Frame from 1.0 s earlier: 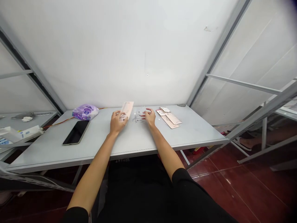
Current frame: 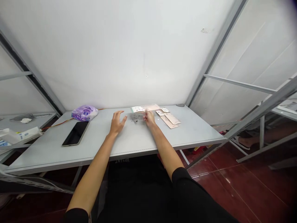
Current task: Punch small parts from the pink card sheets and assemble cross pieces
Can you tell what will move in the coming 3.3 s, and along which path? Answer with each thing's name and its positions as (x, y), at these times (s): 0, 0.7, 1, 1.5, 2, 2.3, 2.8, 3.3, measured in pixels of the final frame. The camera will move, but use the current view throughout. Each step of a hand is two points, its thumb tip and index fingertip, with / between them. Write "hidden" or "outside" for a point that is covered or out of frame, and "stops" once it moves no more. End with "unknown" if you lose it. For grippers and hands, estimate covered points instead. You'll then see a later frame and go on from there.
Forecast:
pink card sheet with green-edged label: (145, 108) (164, 115) (164, 115) (164, 115) (165, 115) (165, 114) (153, 110) (127, 118)
left hand: (126, 117)/(125, 112) (132, 127)/(127, 120) (133, 128)/(128, 120) (133, 127)/(128, 121) (125, 119)/(120, 123) (123, 122)/(120, 123) (127, 119)/(122, 122) (126, 125)/(125, 125)
right hand: (145, 110)/(145, 111) (140, 119)/(143, 113) (140, 126)/(146, 115) (142, 123)/(146, 114) (161, 110)/(160, 108) (162, 110)/(160, 108) (149, 111)/(149, 108) (129, 119)/(126, 120)

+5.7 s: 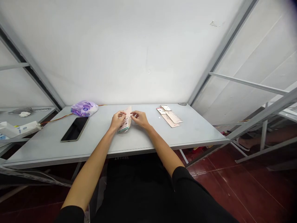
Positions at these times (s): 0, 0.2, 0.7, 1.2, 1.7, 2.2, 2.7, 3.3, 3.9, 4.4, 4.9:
pink card sheet with green-edged label: (126, 120) (126, 119) (111, 114) (107, 117) stops
pink card sheet with white label: (172, 115) (172, 115) (172, 115) (173, 115) (140, 109) (128, 115) (127, 114) (128, 114) (128, 115) (129, 117) (112, 106)
left hand: (126, 116)/(126, 115) (124, 116)/(124, 114) (116, 120)/(117, 118) (119, 120)/(120, 117) (125, 116)/(123, 117) (128, 119)/(125, 121) (125, 115)/(122, 119) (124, 115)/(122, 119) (125, 117)/(124, 121) (126, 117)/(124, 121) (109, 106)/(108, 108)
right hand: (132, 117)/(129, 115) (134, 114)/(133, 112) (162, 107)/(166, 105) (167, 108)/(170, 108) (141, 109)/(141, 107) (139, 114)/(138, 112) (139, 118)/(138, 118) (138, 116)/(137, 117) (133, 114)/(132, 115) (135, 111)/(134, 110) (158, 107)/(162, 107)

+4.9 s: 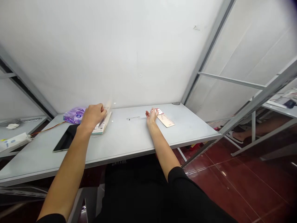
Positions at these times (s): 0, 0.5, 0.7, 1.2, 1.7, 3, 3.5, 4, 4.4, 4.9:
pink card sheet with white label: (105, 111) (102, 121) (100, 123) stops
pink card sheet with red-edged label: (164, 118) (164, 118) (163, 119) (126, 117) (121, 118) (122, 116) (124, 115) (126, 118) stops
small thin metal piece with dark tip: (133, 118) (133, 118) (133, 118) (132, 118) (132, 119) (135, 116) (138, 111) hidden hidden hidden
left hand: (103, 111)/(103, 113) (108, 127)/(105, 129) (108, 120)/(104, 125) (126, 119)/(124, 116) (125, 122)/(124, 120) (121, 119)/(122, 118) (121, 119)/(123, 119) (123, 121)/(124, 120) (123, 122)/(124, 120) (123, 119)/(124, 118)
right hand: (153, 109)/(157, 108) (156, 111)/(159, 110) (154, 110)/(159, 108) (131, 118)/(129, 116) (133, 119)/(132, 117) (137, 118)/(137, 118) (141, 111)/(138, 110) (133, 118)/(130, 117) (131, 121)/(130, 119) (130, 118)/(129, 116)

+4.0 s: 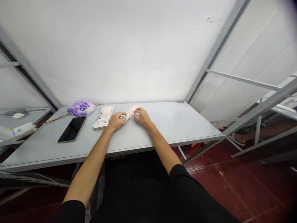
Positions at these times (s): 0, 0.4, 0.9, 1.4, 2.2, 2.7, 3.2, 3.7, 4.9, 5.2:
pink card sheet with red-edged label: (129, 114) (130, 112) (129, 114) (121, 104) (103, 116) (103, 116) (105, 115) (129, 110) (135, 113) (156, 105)
left hand: (126, 117)/(127, 116) (125, 118)/(126, 115) (125, 115)/(126, 114) (114, 104)/(115, 105) (136, 125)/(134, 116) (132, 121)/(132, 115) (108, 115)/(104, 111) (128, 111)/(127, 111) (133, 118)/(133, 113) (130, 117)/(132, 116)
right hand: (136, 114)/(133, 113) (133, 117)/(132, 115) (133, 114)/(131, 112) (140, 106)/(138, 106) (132, 122)/(134, 114) (131, 122)/(134, 114) (132, 121)/(135, 115) (132, 109)/(135, 108) (135, 113)/(136, 115) (154, 106)/(153, 107)

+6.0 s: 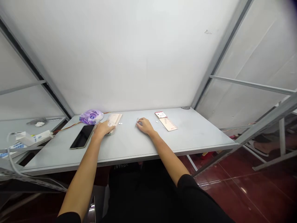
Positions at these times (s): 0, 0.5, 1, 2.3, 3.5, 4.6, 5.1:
pink card sheet with green-edged label: hidden (111, 124) (111, 124) (111, 124) hidden (122, 119) (125, 117)
pink card sheet with white label: (113, 122) (135, 118) (137, 120) (152, 111) (166, 121) stops
left hand: (114, 127)/(109, 123) (135, 122)/(131, 116) (136, 124)/(135, 119) (131, 120)/(130, 118) unknown
right hand: (137, 123)/(137, 124) (138, 117)/(139, 115) (138, 120)/(140, 117) (152, 112)/(151, 114) (143, 116)/(142, 115) (147, 117)/(146, 114) (141, 116)/(140, 118)

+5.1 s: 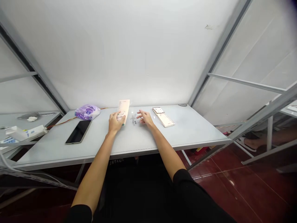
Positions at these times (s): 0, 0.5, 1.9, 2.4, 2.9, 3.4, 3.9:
pink card sheet with green-edged label: (123, 112) (161, 110) (173, 116) (173, 116) (174, 116) (174, 118) (172, 119)
right hand: (138, 111)/(138, 114) (155, 110)/(154, 109) (142, 123)/(145, 117) (146, 122)/(146, 117) (174, 117)/(175, 113) (174, 116)/(179, 113) (168, 118)/(174, 112)

